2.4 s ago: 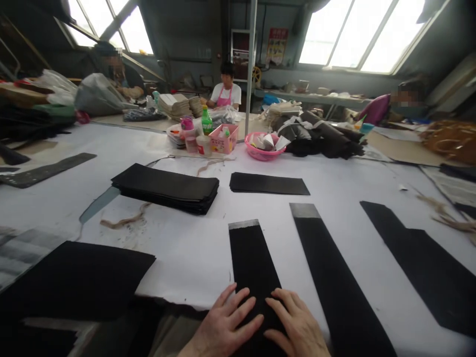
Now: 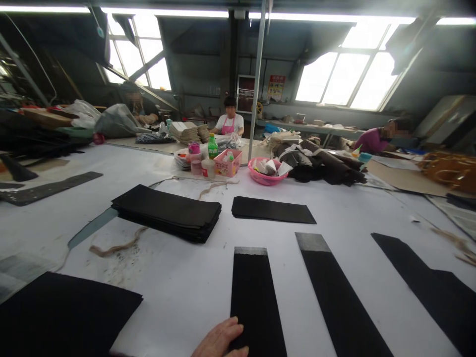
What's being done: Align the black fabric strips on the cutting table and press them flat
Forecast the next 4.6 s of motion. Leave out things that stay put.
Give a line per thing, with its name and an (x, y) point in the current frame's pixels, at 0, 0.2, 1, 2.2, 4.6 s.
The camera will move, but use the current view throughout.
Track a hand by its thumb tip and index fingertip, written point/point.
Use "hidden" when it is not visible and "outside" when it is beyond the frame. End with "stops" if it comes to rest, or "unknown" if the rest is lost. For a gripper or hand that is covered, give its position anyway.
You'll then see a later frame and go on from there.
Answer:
plain black fabric strip: (344, 309) (344, 309) outside outside (327, 338)

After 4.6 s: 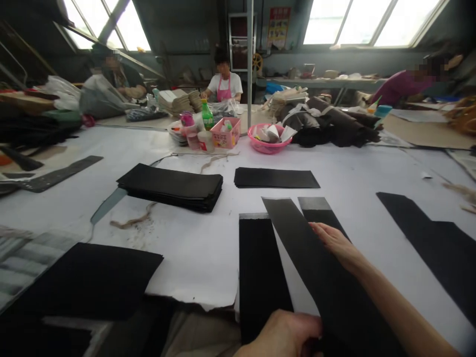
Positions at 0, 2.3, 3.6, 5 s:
plain black fabric strip: (321, 278) (266, 297) (260, 268) (261, 263)
left hand: outside/(340, 355) outside (232, 328)/(231, 349) (245, 221)/(241, 229)
right hand: (317, 220)/(308, 226) (275, 232)/(271, 231) (281, 237)/(283, 230) (270, 220)/(276, 230)

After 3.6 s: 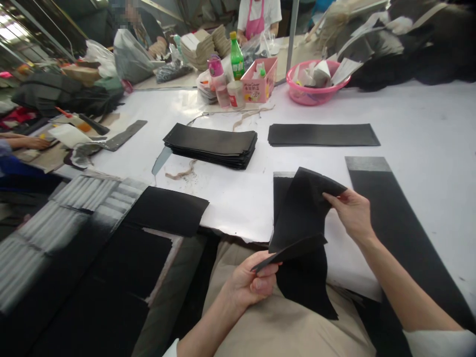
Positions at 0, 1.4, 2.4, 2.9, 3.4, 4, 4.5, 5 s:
left hand: (274, 254)/(274, 267) (282, 177)/(278, 185) stops
right hand: (324, 194)/(326, 188) (311, 177)/(316, 189) (307, 175)/(313, 186) stops

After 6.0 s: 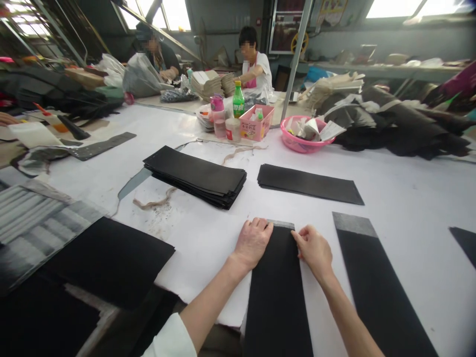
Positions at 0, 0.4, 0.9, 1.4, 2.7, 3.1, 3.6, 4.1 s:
plain black fabric strip: (278, 296) (277, 297) (277, 297) (277, 297) (278, 301) (277, 305) stops
black fabric strip with grey end: (281, 224) (278, 224) (270, 223) (271, 223) hidden hidden hidden hidden
right hand: (296, 232)/(299, 238) (294, 241)/(285, 229) (278, 224)/(277, 221) (277, 223)/(278, 222) (279, 226)/(275, 227) (280, 227)/(275, 227) (282, 227)/(279, 229) (283, 228)/(279, 228)

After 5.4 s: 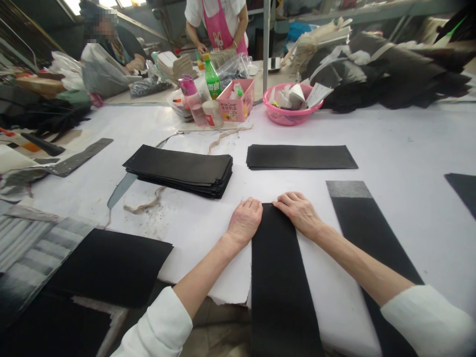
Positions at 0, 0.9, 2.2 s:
left hand: (257, 211)/(260, 205) (251, 212)/(255, 206) (262, 216)/(270, 206)
right hand: (279, 207)/(275, 205) (289, 208)/(283, 205) (297, 206)/(283, 199)

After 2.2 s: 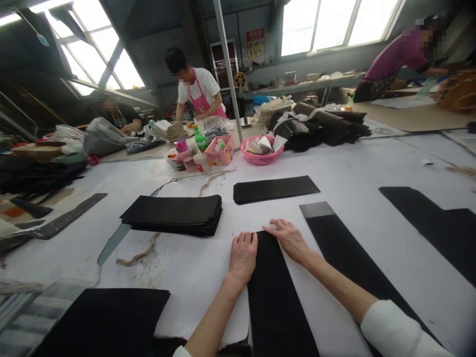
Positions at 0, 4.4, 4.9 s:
right hand: (278, 231)/(266, 227) outside outside

